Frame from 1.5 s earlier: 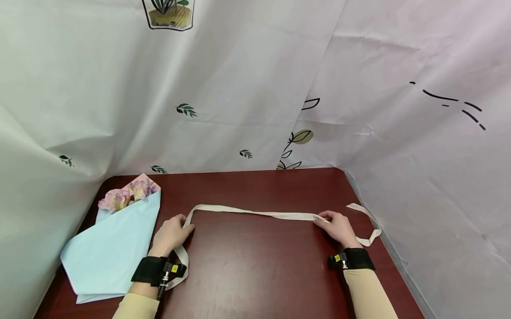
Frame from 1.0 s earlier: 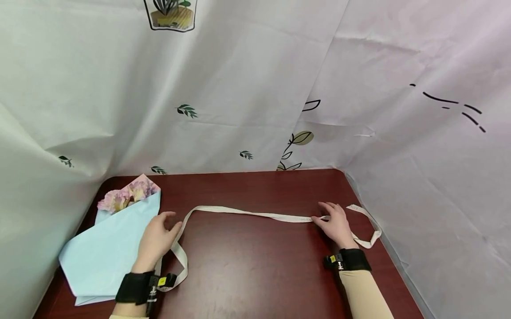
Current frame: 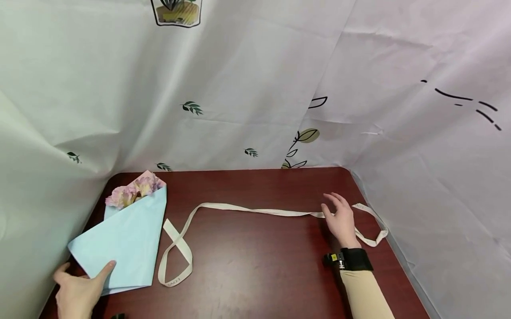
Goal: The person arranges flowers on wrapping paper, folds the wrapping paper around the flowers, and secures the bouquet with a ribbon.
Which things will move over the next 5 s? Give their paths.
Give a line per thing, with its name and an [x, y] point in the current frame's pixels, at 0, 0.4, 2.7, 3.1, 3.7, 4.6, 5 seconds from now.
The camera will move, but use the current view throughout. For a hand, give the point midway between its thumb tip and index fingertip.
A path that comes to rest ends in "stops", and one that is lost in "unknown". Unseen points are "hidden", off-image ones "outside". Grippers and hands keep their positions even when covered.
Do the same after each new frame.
pink flower bouquet in blue wrapping paper: [127, 235] [128, 234] hidden [148, 220] [181, 206] [233, 211] [239, 211]
left hand: [81, 270] [95, 273] unknown
right hand: [327, 202] [327, 204] [264, 209] [262, 212] [238, 211] [244, 209] [247, 212]

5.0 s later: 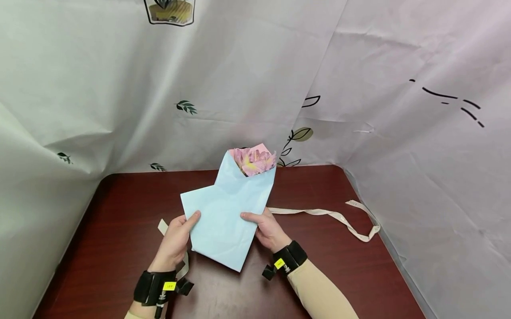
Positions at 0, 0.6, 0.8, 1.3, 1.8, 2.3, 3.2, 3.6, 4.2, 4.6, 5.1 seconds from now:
pink flower bouquet in blue wrapping paper: [235, 209] [244, 202] [244, 202] [244, 202] [246, 202] [246, 204] [250, 201] [250, 203] [254, 197] [252, 212] [252, 212]
left hand: [202, 216] [207, 223] [205, 224] [218, 210] [226, 199] [220, 197] [231, 227] [233, 232] [238, 231] [235, 243] [236, 237]
right hand: [242, 210] [253, 204] [254, 204] [251, 204] [248, 207] [250, 206] [258, 201] [259, 200] [261, 198] [259, 210] [260, 211]

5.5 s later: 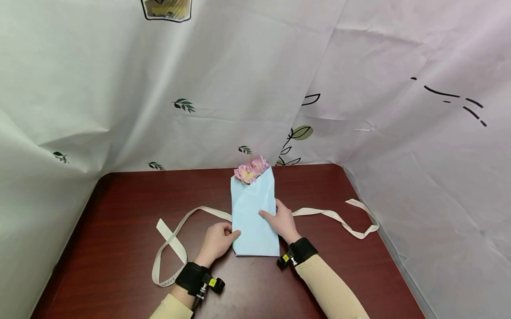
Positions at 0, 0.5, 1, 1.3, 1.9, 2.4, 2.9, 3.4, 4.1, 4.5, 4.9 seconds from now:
cream ribbon: [299, 212] [299, 212] [299, 212] [299, 212] [299, 212] [292, 224] [293, 227] [293, 226] [297, 209] [269, 213] [267, 213]
left hand: [237, 237] [237, 233] [241, 225] [237, 225] [217, 215] [208, 213] [204, 204] [201, 207] [230, 208] [267, 202] [273, 207]
right hand: [267, 205] [270, 205] [272, 204] [278, 208] [303, 215] [306, 219] [303, 219] [304, 217] [287, 194] [268, 202] [273, 198]

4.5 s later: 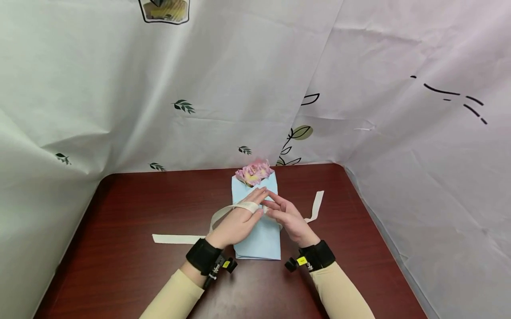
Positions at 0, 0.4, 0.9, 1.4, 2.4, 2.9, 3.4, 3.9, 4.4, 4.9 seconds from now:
cream ribbon: [254, 207] [255, 208] [255, 201] [253, 198] [254, 206] [249, 206] [244, 211] [247, 210] [242, 210] [242, 212]
left hand: [266, 202] [273, 207] [262, 207] [265, 216] [261, 200] [262, 202] [258, 197] [261, 208] [259, 216] [252, 210]
right hand: [268, 202] [272, 198] [274, 199] [258, 210] [272, 194] [256, 205] [266, 198] [263, 210] [260, 216] [258, 228]

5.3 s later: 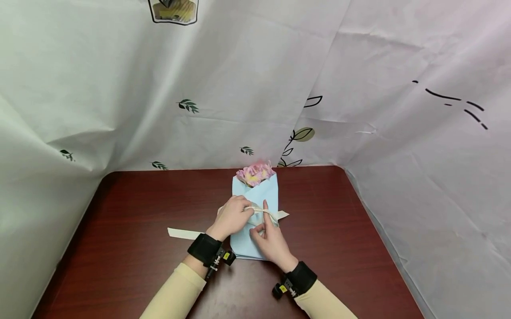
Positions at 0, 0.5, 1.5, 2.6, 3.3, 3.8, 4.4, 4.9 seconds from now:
cream ribbon: [259, 210] [256, 218] stops
left hand: [252, 214] [249, 215] [239, 208] [205, 215] [194, 206] [229, 214] [238, 216] [237, 217]
right hand: [259, 217] [265, 226] [280, 218] [311, 222] [311, 225] [288, 227] [281, 228] [281, 226]

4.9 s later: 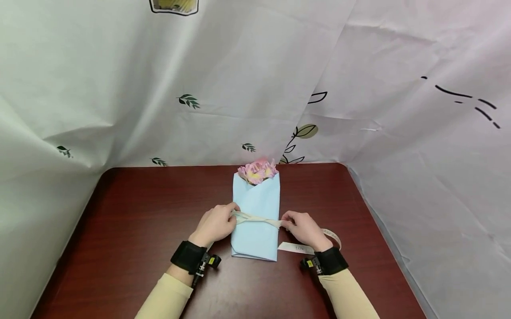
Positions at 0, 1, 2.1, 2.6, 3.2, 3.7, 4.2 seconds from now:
pink flower bouquet in blue wrapping paper: [256, 212] [254, 207] [250, 206] stops
left hand: [238, 216] [216, 216] [194, 222] [186, 224] [225, 216] [244, 222] [232, 224]
right hand: [283, 226] [299, 228] [319, 227] [321, 226] [291, 218] [268, 225] [274, 227]

